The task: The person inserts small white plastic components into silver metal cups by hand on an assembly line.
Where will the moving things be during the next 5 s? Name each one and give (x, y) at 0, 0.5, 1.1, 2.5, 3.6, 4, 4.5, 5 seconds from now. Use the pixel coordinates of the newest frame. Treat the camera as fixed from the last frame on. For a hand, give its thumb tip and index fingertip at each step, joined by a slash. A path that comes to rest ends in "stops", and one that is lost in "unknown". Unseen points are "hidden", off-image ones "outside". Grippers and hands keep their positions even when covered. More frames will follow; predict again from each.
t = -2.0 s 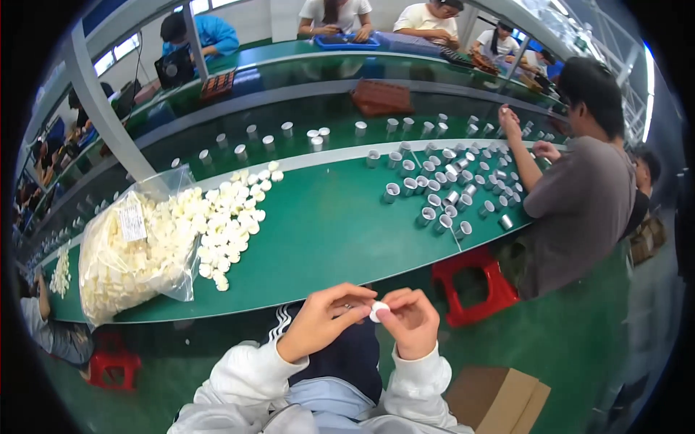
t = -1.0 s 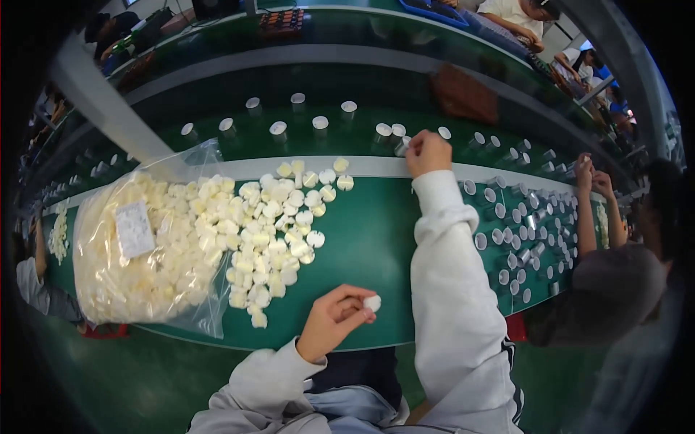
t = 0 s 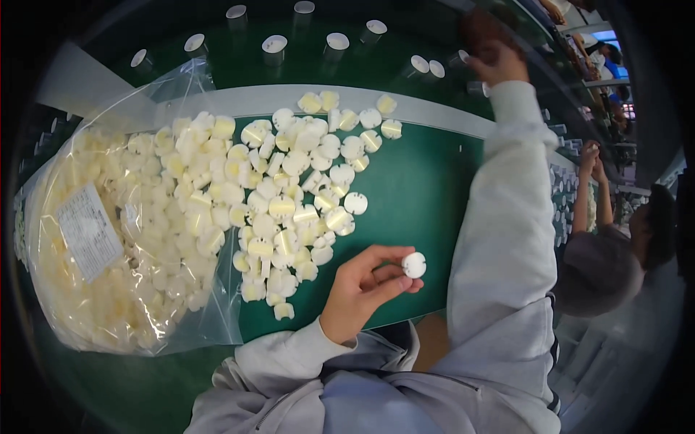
white plastic disc: (414, 265) (443, 282) (520, 95) (528, 203) (489, 263) (472, 284) (454, 52) (441, 47)
silver metal cup: (460, 59) (377, 39) stops
silver metal cup: (509, 103) (509, 103) (509, 103) (491, 215) (452, 276) (455, 279) (452, 55) (438, 50)
left hand: (404, 284)/(408, 253) (401, 293)/(408, 264) (422, 276)/(430, 251) (417, 243)/(422, 215) (421, 282)/(436, 249) (423, 281)/(427, 239) (439, 290)/(452, 270) (427, 274)/(434, 270)
right hand: (466, 59)/(477, 47) (437, 300)/(434, 279) (511, 109)/(514, 98) (490, 244)/(499, 224) (432, 305)/(460, 275) (451, 301)/(457, 283) (451, 62)/(456, 60) (395, 152)/(393, 136)

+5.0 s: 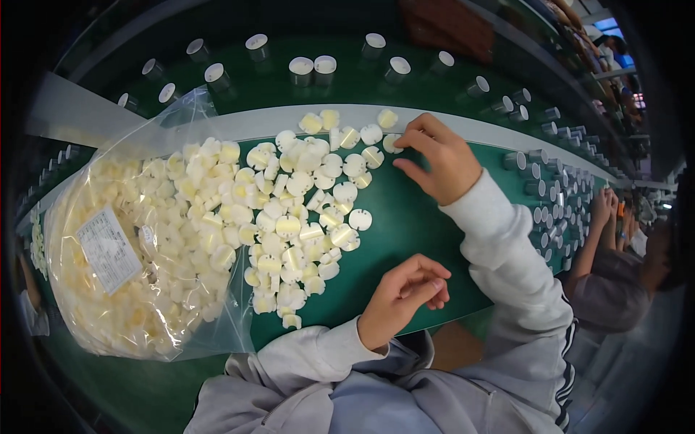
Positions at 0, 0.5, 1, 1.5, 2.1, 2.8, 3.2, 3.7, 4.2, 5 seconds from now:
white plastic disc: (392, 142) (427, 257) (423, 259) (417, 252) (451, 76) (441, 74) (442, 158) (448, 279) (457, 294) (474, 295)
silver metal cup: (479, 87) (479, 87) (479, 87) (479, 87) (479, 87) (446, 65) (434, 147) (441, 273) (453, 286) (451, 271)
left hand: (439, 284)/(446, 279) (420, 264)/(424, 237) (413, 278)/(413, 263) (407, 276)/(416, 252) (424, 283)/(432, 258) (428, 287)/(434, 273) (399, 257)/(415, 242) (413, 266)/(432, 247) (422, 276)/(441, 256) (417, 262)/(430, 244)
right hand: (405, 162)/(403, 147) (438, 261)/(435, 255) (417, 272)/(436, 253) (441, 272)/(435, 248) (463, 86)/(458, 75) (449, 89)/(443, 79) (454, 191)/(450, 163) (445, 306)/(452, 275) (457, 312)/(466, 286) (474, 306)/(486, 299)

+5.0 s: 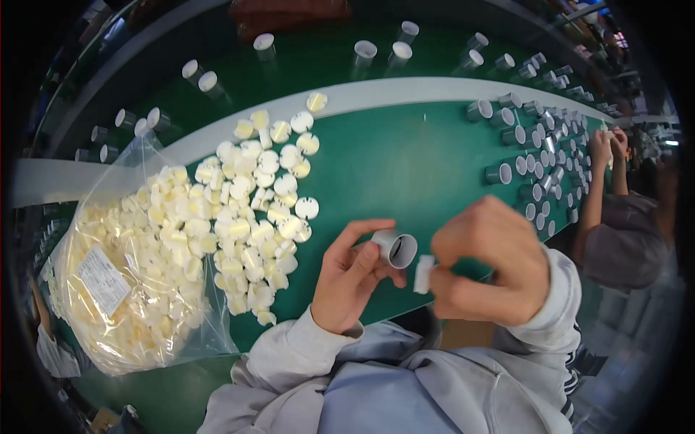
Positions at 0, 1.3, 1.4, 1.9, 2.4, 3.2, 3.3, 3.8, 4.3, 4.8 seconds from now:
white plastic disc: (425, 273) (398, 252) (397, 251) (401, 257) (405, 263) (413, 262) (413, 262) (380, 226) (345, 42) (345, 42)
silver metal cup: (395, 248) (387, 247) (385, 247) (393, 253) (398, 258) (401, 259) (403, 258) (377, 230) (344, 48) (344, 48)
left hand: (371, 243)/(390, 220) (361, 246)/(383, 221) (361, 246)/(381, 219) (364, 254)/(383, 223) (369, 260)/(390, 229) (377, 261)/(392, 229) (375, 260)/(394, 232) (360, 247)/(374, 210) (399, 257)/(411, 245) (391, 255)/(400, 248)
right hand: (440, 285)/(446, 276) (399, 278)/(405, 259) (397, 278)/(404, 260) (394, 281)/(398, 264) (390, 281)/(405, 261) (403, 279)/(415, 258) (402, 282)/(415, 265) (389, 246)/(397, 231) (377, 50)/(375, 37) (321, 150)/(323, 145)

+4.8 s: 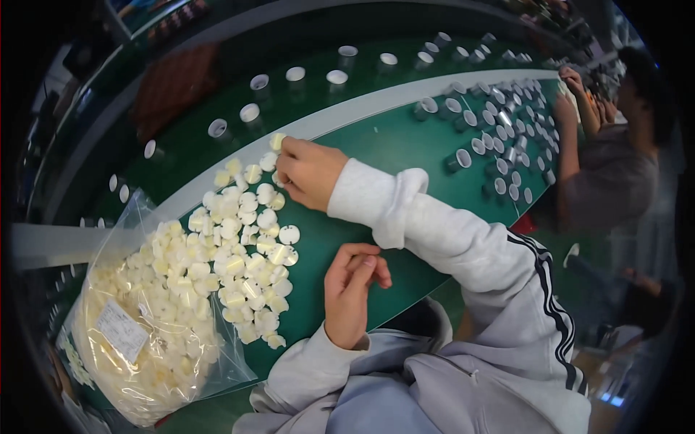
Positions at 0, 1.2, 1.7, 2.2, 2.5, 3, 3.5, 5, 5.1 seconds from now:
white plastic disc: hidden (299, 174) (475, 224) (467, 234) (448, 247) (432, 245) (429, 246) (407, 238) (407, 238)
silver metal cup: (458, 161) (458, 161) (458, 161) (446, 183) (423, 247) (423, 248) (425, 246) (405, 238) (405, 238)
left hand: (371, 259)/(378, 250) (302, 179)/(306, 149) (467, 214)/(457, 175) (439, 196)/(441, 172) (416, 259)/(417, 226) (414, 263)/(414, 228) (412, 262)/(413, 230) (427, 154)/(438, 111) (423, 119)/(432, 81)
right hand: (289, 181)/(290, 176) (485, 236)/(495, 224) (464, 239)/(476, 231) (460, 245)/(466, 234) (448, 258)/(455, 245) (433, 261)/(435, 246) (429, 262)/(431, 243) (486, 197)/(517, 166) (493, 199)/(522, 171)

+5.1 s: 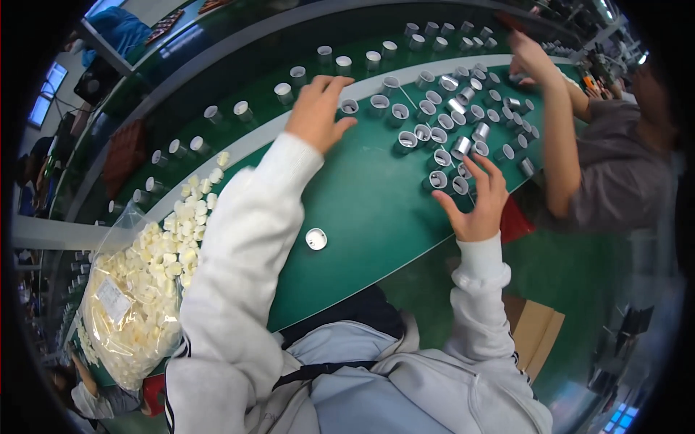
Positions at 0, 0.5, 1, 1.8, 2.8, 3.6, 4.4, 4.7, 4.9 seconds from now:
silver metal cup: (347, 110) (293, 178) (279, 199) (279, 199) (286, 202) (282, 203) (275, 200) (276, 203) (286, 198)
white plastic disc: hidden hidden hidden (254, 211) (277, 198) (277, 199) (274, 198) (274, 202) (284, 196)
left hand: (351, 124)/(352, 85) (298, 192)/(294, 165) (215, 207)/(213, 187) (260, 221)/(260, 198) (297, 213)/(272, 179) (294, 212)/(275, 184) (287, 215)/(275, 189) (285, 214)/(273, 192) (295, 210)/(282, 187)
right hand: (437, 196)/(468, 161) (380, 236)/(381, 222) (370, 241)/(367, 230) (287, 230)/(269, 208) (300, 209)/(287, 200) (299, 211)/(289, 200) (290, 209)/(284, 199) (289, 208)/(287, 199) (299, 208)/(291, 198)

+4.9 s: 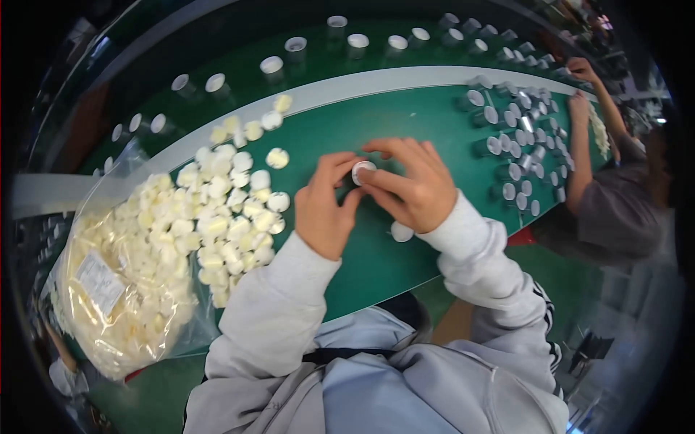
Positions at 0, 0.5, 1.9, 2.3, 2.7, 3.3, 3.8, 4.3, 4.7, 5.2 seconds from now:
white plastic disc: hidden hidden (505, 222) (531, 251) (476, 237) (472, 233) (473, 233) (476, 233) (481, 226) (471, 205)
silver metal cup: (504, 191) (504, 191) (504, 191) (497, 191) (469, 233) (465, 234) (471, 234) (474, 235) (478, 228) (468, 209)
left hand: (360, 188)/(354, 158) (363, 190)/(354, 159) (466, 225)/(467, 199) (494, 201)/(501, 170) (460, 239)/(470, 220) (457, 242)/(466, 221) (458, 240)/(467, 221) (463, 241)/(471, 224) (462, 270)/(470, 245) (259, 175)/(253, 167)
right hand: (373, 188)/(369, 175) (375, 184)/(370, 174) (502, 237)/(520, 227) (524, 260)/(537, 251) (474, 250)/(486, 240) (470, 247)/(480, 236) (469, 245)/(477, 235) (473, 244)/(482, 237) (477, 235)/(484, 229) (466, 208)/(474, 204)

